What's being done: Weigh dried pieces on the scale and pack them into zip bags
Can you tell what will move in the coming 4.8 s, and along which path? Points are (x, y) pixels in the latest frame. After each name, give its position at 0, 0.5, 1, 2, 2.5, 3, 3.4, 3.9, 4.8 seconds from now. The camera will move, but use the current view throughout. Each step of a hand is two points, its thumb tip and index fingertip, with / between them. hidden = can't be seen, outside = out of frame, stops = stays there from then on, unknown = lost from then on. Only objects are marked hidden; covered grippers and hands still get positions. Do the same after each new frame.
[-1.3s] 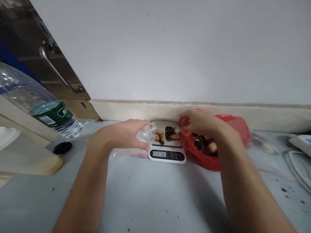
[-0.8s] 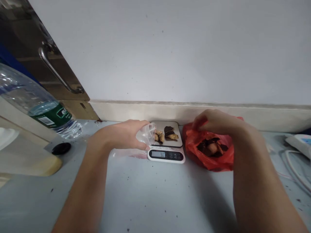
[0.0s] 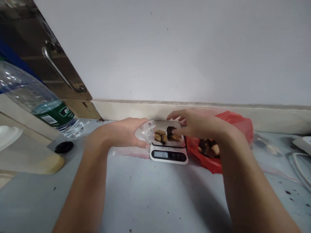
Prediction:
clear zip bag: (146, 133) (145, 132) (141, 130) (148, 131) (173, 137) (185, 136) (182, 139) (175, 136) (171, 132)
dark dried peel pieces: (173, 133) (172, 126) hidden hidden hidden hidden hidden hidden hidden
tan dried peel pieces: (161, 137) (161, 137) (161, 137) (154, 116) (166, 141) (175, 140) (172, 141) (165, 142) (161, 139)
left hand: (149, 146)/(149, 125) (150, 146)/(149, 125) (151, 140)/(148, 123) (164, 134)/(164, 113) (165, 126)/(168, 105) (170, 108)/(165, 111) (172, 111)/(173, 119) (160, 110)/(156, 122) (163, 113)/(161, 116)
right hand: (179, 130)/(168, 123) (178, 131)/(169, 131) (161, 123)/(154, 120) (167, 120)/(152, 115) (176, 114)/(184, 117) (176, 110)/(193, 113) (165, 116)/(173, 120) (184, 120)/(195, 123) (181, 123)/(195, 125)

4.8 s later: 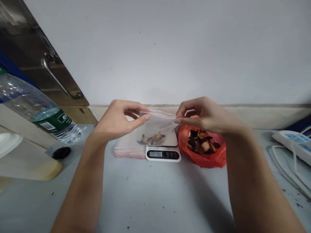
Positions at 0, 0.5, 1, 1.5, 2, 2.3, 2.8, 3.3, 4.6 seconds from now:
clear zip bag: (155, 129) (160, 129) (164, 132) (168, 131) (219, 111) (299, 90) (252, 147) stops
tan dried peel pieces: (153, 138) (157, 140) (163, 142) (163, 143) (206, 125) (279, 94) hidden hidden hidden
left hand: (153, 115)/(152, 118) (161, 114)/(158, 119) (165, 114)/(165, 116) (164, 112)/(166, 117) (176, 108)/(177, 104) (205, 133)/(206, 132) (208, 139)/(207, 142) (193, 138)/(194, 141) (191, 154)/(195, 156)
right hand: (169, 123)/(181, 125) (165, 120)/(180, 125) (167, 120)/(178, 125) (170, 116)/(181, 121) (231, 84)/(251, 88) outside (244, 135)/(236, 137) (191, 148)/(188, 136) (204, 141)/(199, 140)

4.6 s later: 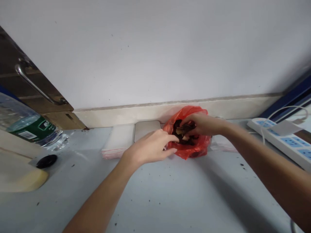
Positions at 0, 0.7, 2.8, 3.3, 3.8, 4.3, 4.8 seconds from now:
clear zip bag: hidden hidden (122, 149) (122, 149) (118, 146) (121, 130) (124, 128)
bunch of dried peel pieces: hidden (200, 125) (140, 130) stops
left hand: (173, 148)/(177, 150) (172, 138)/(172, 144) (140, 139)/(138, 138) (141, 142)/(137, 138) (121, 149)/(124, 141) (122, 127)/(123, 120) (130, 119)/(122, 108)
right hand: (186, 135)/(181, 135) (197, 135)/(197, 138) (178, 126)/(181, 130) (149, 138)/(146, 136) (177, 121)/(170, 123) (143, 123)/(138, 120) (132, 122)/(141, 130)

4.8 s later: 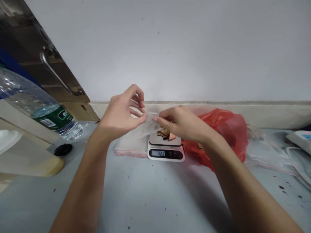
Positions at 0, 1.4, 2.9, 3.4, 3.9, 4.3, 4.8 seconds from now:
clear zip bag: (148, 126) (159, 131) (145, 130) (148, 132) (151, 133) (152, 135) (148, 126)
bunch of dried peel pieces: (165, 134) (165, 134) (163, 128) (163, 128) (162, 129) (164, 131) (158, 121)
left hand: (153, 117)/(145, 103) (147, 126)/(147, 131) (151, 143)/(150, 121) (154, 149)/(154, 128) (160, 151)/(163, 126) (163, 152)/(164, 133) (161, 141)/(160, 124)
right hand: (153, 120)/(162, 130) (184, 119)/(186, 121) (164, 136)/(157, 134) (165, 135)/(157, 133) (170, 133)/(156, 138) (171, 133)/(159, 141) (159, 123)/(149, 120)

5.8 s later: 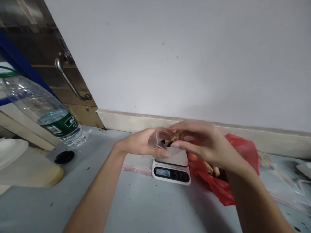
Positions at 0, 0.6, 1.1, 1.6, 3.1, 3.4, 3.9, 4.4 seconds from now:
clear zip bag: (160, 141) (176, 141) (184, 139) (199, 157) (185, 150) (255, 151) (284, 185) (284, 185)
bunch of dried peel pieces: (165, 140) (178, 149) (182, 149) (197, 173) (175, 160) (256, 156) hidden hidden
left hand: (173, 158)/(179, 137) (172, 130)/(172, 124) (173, 126)/(166, 129) (180, 130)/(175, 135) (184, 130)/(180, 135) (244, 156)/(272, 168) (224, 174)/(214, 171) (214, 167)/(215, 145)
right hand: (171, 138)/(165, 133) (185, 131)/(185, 135) (201, 134)/(205, 138) (218, 143)/(225, 149) (206, 149)/(201, 143) (245, 155)/(222, 153) (266, 183)/(255, 157) (230, 145)/(213, 142)

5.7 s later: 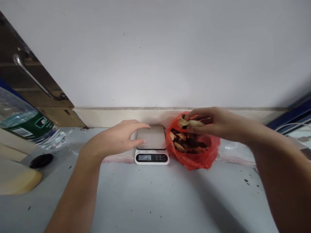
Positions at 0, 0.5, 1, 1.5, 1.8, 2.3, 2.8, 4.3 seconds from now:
bunch of dried peel pieces: (190, 123) (147, 133) stops
pale dried peel piece: hidden hidden hidden (156, 143) (156, 143) (154, 151) (156, 136) (151, 140)
tan dried peel strip: hidden hidden hidden (152, 157) (152, 157) (152, 157) (152, 157) (153, 132)
left hand: (146, 140)/(147, 129) (137, 145)/(138, 131) (134, 144)/(134, 131) (129, 155)/(127, 146) (125, 162)/(126, 148) (133, 159)/(131, 149) (127, 156)/(126, 147) (109, 155)/(122, 151)
right hand: (186, 128)/(183, 126) (154, 135)/(145, 138) (158, 130)/(154, 137) (163, 126)/(159, 127) unknown

